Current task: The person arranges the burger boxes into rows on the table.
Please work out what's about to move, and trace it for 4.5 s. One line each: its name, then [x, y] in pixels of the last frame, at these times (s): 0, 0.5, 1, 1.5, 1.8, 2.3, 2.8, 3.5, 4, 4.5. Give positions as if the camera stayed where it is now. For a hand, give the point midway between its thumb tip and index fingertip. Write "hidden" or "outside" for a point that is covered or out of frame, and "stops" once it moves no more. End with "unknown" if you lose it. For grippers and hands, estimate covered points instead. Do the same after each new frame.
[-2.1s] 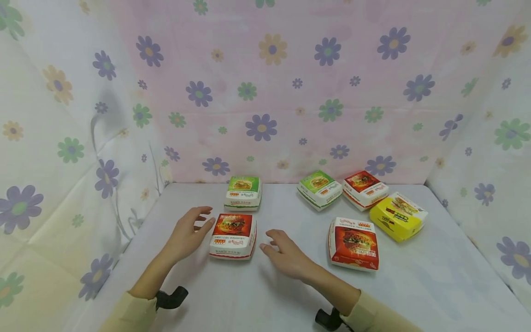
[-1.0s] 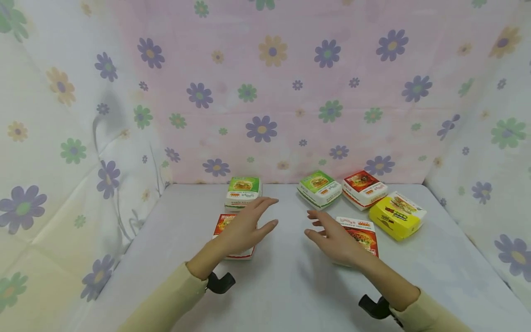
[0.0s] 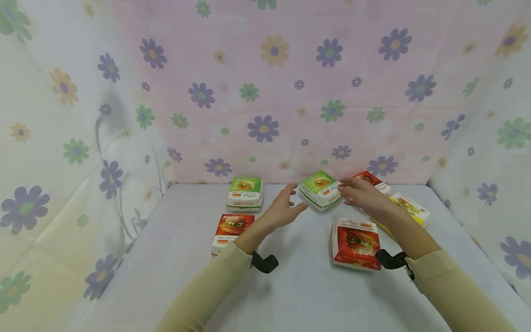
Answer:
right hand: [333, 185] [330, 174] [330, 174] [328, 178] [327, 181] [328, 183] [328, 187] stops

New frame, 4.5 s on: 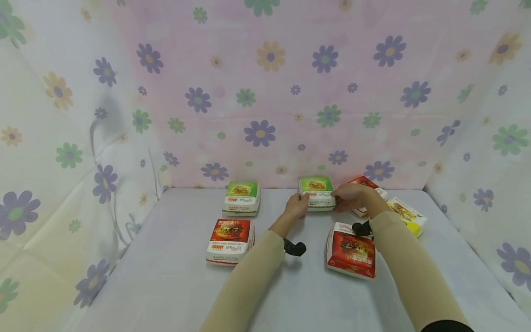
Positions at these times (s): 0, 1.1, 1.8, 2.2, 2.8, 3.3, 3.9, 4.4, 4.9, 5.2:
green and white burger box: [316, 193] [303, 182] [295, 184] [293, 188] [294, 191] stops
left hand: [299, 194] [287, 185] [279, 188] [275, 191] [278, 195] [278, 195] [276, 197] [276, 198] [272, 196] [271, 195]
right hand: [324, 196] [308, 190] [304, 191] [303, 194] [306, 200] [307, 203] [306, 204] [307, 204] [305, 202] [306, 200]

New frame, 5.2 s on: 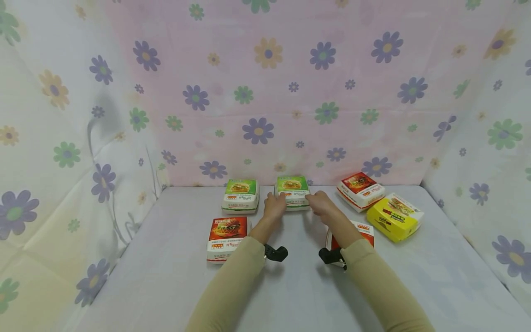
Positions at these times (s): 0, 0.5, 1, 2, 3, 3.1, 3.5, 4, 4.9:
left hand: [270, 192] [273, 189] [278, 188] [296, 208] [315, 238] [317, 240] [326, 244] [329, 247] [320, 236]
right hand: [305, 197] [306, 196] [305, 196] [332, 212] [360, 224] [360, 226] [361, 228] [361, 228] [362, 242]

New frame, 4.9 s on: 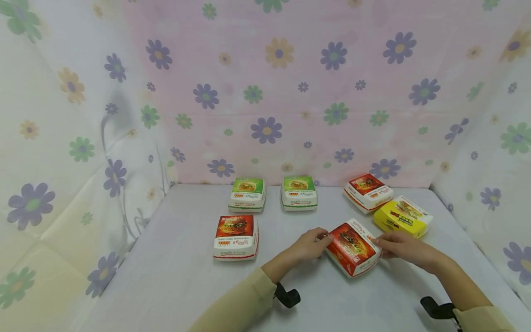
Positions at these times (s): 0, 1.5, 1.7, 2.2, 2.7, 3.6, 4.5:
red and white burger box: [353, 247] [347, 245] [347, 244] [343, 238] [344, 236] [343, 236] [325, 228]
left hand: [327, 236] [329, 244] [325, 242] [317, 225] [314, 223] [321, 238] [303, 227]
right hand: [369, 244] [351, 226] [354, 229] [357, 237] [359, 232] [354, 239] [335, 230]

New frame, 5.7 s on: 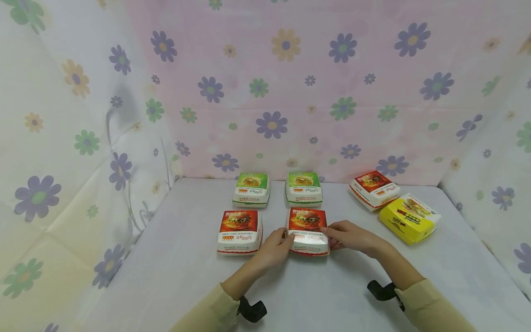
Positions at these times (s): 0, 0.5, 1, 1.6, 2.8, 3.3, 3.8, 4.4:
left hand: [285, 232] [286, 234] [285, 237] [284, 240] [319, 228] [330, 215] [336, 202] [340, 196]
right hand: [316, 232] [316, 233] [317, 233] [326, 238] [355, 233] [364, 226] [374, 209] [383, 188]

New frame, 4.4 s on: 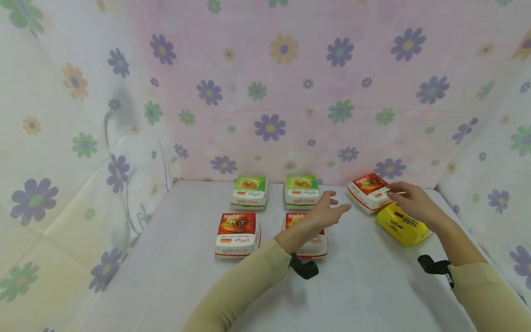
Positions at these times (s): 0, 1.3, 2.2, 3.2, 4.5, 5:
red and white burger box: [371, 192] [372, 193] [370, 192] [370, 191] [357, 189] [357, 191]
left hand: [338, 198] [351, 196] [358, 201] [351, 195] [335, 191] [336, 195]
right hand: [380, 191] [382, 179] [380, 187] [381, 188] [367, 189] [367, 192]

